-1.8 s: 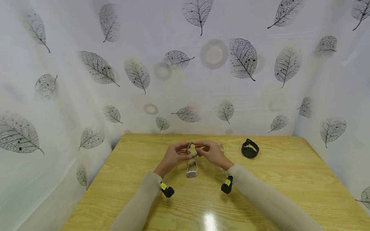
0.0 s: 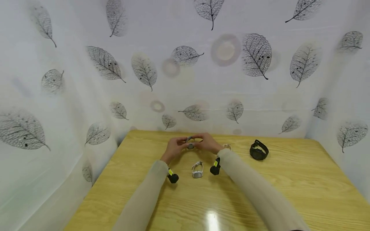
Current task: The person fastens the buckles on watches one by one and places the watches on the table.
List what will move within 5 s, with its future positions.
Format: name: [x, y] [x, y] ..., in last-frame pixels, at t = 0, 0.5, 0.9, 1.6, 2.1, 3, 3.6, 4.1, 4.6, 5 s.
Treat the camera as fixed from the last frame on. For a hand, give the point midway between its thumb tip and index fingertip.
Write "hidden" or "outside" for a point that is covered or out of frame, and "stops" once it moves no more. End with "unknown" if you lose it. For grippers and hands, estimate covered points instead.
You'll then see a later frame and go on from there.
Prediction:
left hand: [189, 142] [188, 142] [188, 143] [188, 143] [187, 137] [211, 132] [229, 135] [248, 139] [257, 142] [259, 144]
right hand: [192, 141] [191, 142] [191, 143] [192, 141] [199, 132] [230, 131] [250, 136] [263, 141] [264, 144] [265, 145]

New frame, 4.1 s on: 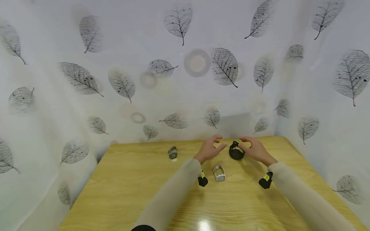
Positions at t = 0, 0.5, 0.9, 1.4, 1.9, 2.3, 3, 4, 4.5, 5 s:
left hand: [225, 141] [234, 143] [236, 144] [235, 147] [235, 149] [235, 148] [231, 143] stops
right hand: [239, 141] [241, 144] [241, 145] [242, 147] [242, 148] [242, 148] [242, 142] [243, 141] [241, 144] [241, 146]

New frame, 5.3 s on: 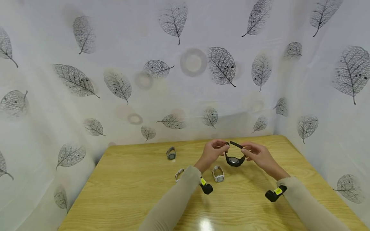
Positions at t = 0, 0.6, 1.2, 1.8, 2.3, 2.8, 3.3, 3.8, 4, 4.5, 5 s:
black wristwatch: [235, 157] [233, 158] [233, 160] [232, 161] [231, 160] stops
right hand: [241, 148] [239, 151] [238, 153] [237, 154] [236, 152] stops

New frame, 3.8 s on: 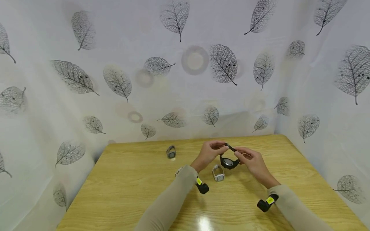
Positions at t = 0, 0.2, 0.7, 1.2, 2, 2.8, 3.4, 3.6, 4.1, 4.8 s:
left hand: [228, 146] [228, 147] [229, 149] [228, 149] [230, 151] [232, 152] [235, 152] [234, 153] stops
right hand: [235, 151] [234, 152] [233, 151] [234, 152] [234, 153] [236, 152] [231, 143] [228, 145] [231, 145] [239, 145]

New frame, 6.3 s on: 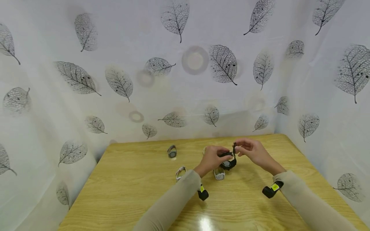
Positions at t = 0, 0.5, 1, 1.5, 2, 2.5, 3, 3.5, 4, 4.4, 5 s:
left hand: [231, 154] [226, 155] [224, 155] [224, 155] [223, 156] [223, 156] [224, 156] [225, 153] stops
right hand: [235, 146] [238, 144] [235, 144] [229, 151] [226, 155] [229, 155] [229, 155] [231, 154] [231, 152] [233, 151] [235, 145]

